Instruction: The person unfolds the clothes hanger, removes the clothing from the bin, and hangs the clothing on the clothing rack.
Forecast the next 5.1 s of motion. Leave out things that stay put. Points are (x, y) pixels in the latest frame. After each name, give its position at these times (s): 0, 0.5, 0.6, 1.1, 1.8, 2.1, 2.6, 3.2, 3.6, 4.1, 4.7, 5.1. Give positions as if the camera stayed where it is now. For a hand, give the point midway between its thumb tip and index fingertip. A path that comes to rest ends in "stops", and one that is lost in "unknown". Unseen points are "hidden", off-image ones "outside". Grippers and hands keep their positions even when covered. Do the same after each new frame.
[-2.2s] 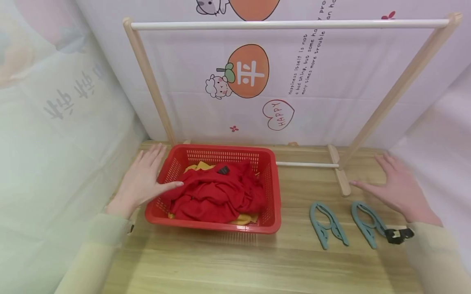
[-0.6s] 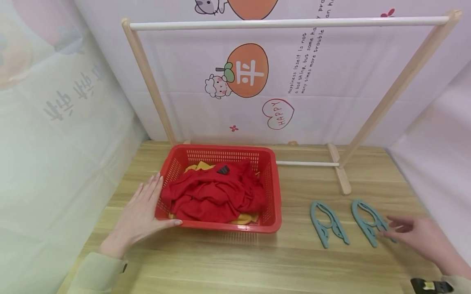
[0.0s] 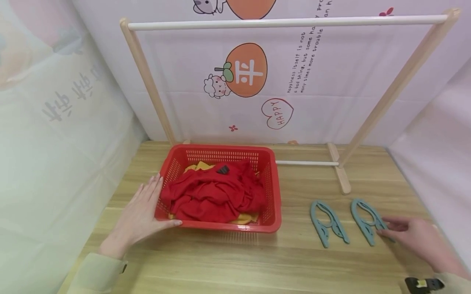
teal folding clothes hanger: (367, 217) (366, 217) (366, 216) (365, 218) (360, 206) (352, 197) (329, 182) (305, 173) (287, 171) (268, 174) (258, 179) (256, 177)
right hand: (385, 224) (382, 223) (382, 223) (383, 223) (377, 210) (367, 203) (344, 187) (319, 177) (305, 175) (286, 177) (272, 182) (271, 179)

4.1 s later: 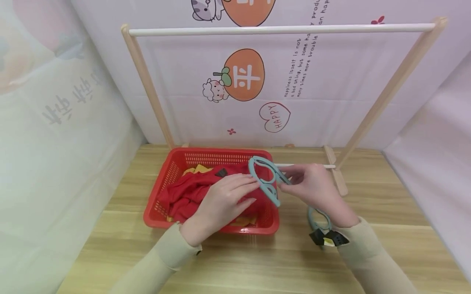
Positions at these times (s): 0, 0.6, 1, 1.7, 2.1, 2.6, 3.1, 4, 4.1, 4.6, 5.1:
teal folding clothes hanger: (266, 176) (256, 181) (255, 179) (253, 184) (255, 190) (253, 192) (250, 190) (252, 153) (252, 150) (253, 143) (249, 145)
left hand: (263, 193) (255, 189) (251, 185) (248, 183) (250, 183) (251, 177) (238, 173) (216, 156) (215, 155) (216, 153) (230, 157)
right hand: (284, 178) (270, 183) (269, 181) (269, 177) (270, 174) (266, 176) (278, 171) (299, 158) (299, 158) (297, 158) (293, 159)

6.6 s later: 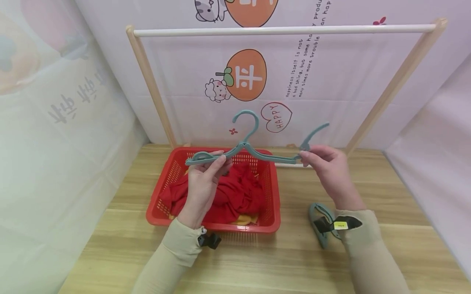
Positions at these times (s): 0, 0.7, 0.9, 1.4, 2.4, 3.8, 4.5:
teal folding clothes hanger: (244, 145) (240, 140) (239, 140) (240, 135) (249, 135) (247, 140) (260, 131)
left hand: (228, 154) (224, 150) (223, 149) (226, 148) (215, 153) (199, 142) (202, 143)
right hand: (305, 153) (306, 155) (306, 157) (311, 153) (322, 152) (322, 154) (334, 149)

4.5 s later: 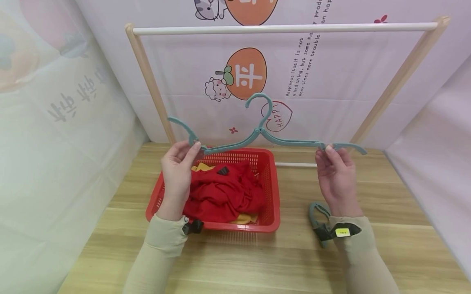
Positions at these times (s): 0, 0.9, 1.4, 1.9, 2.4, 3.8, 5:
teal folding clothes hanger: (260, 130) (263, 119) (247, 124) (250, 128) (260, 122) (272, 130) (296, 134)
left hand: (202, 142) (210, 139) (210, 138) (210, 140) (191, 136) (201, 140) (200, 159)
right hand: (335, 148) (331, 148) (324, 146) (315, 152) (320, 155) (278, 128) (299, 132)

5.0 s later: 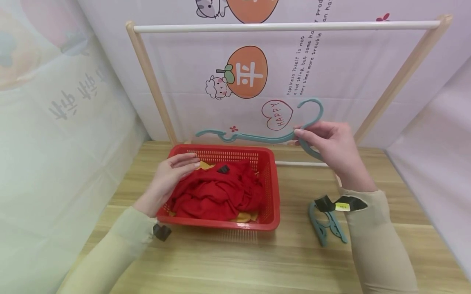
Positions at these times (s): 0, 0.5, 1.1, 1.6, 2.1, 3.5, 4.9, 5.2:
teal folding clothes hanger: (297, 133) (295, 136) (294, 139) (296, 142) (298, 144) (322, 135) (302, 147) (294, 149)
red shirt: (217, 193) (217, 193) (217, 193) (217, 193) (217, 192) (217, 182) (215, 186) (219, 189)
left hand: (200, 158) (205, 166) (204, 174) (201, 172) (200, 169) (202, 136) (209, 143) (218, 150)
right hand: (300, 131) (298, 134) (298, 137) (300, 140) (302, 142) (325, 136) (306, 145) (298, 144)

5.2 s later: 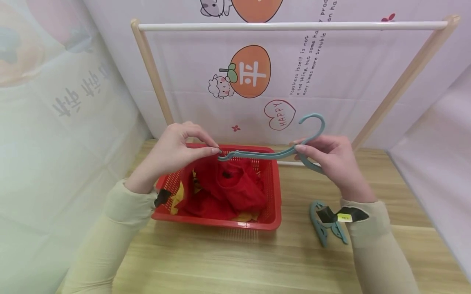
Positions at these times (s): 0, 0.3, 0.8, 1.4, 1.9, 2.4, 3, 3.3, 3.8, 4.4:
teal folding clothes hanger: (297, 149) (299, 147) (284, 148) (286, 146) (286, 145) (266, 152) (272, 147) (269, 147) (256, 148) (248, 137)
left hand: (221, 149) (222, 151) (236, 154) (233, 153) (232, 152) (251, 156) (247, 158) (248, 157) (255, 154) (248, 145)
right hand: (301, 145) (303, 144) (289, 146) (291, 144) (290, 143) (271, 150) (276, 145) (274, 145) (261, 147) (269, 142)

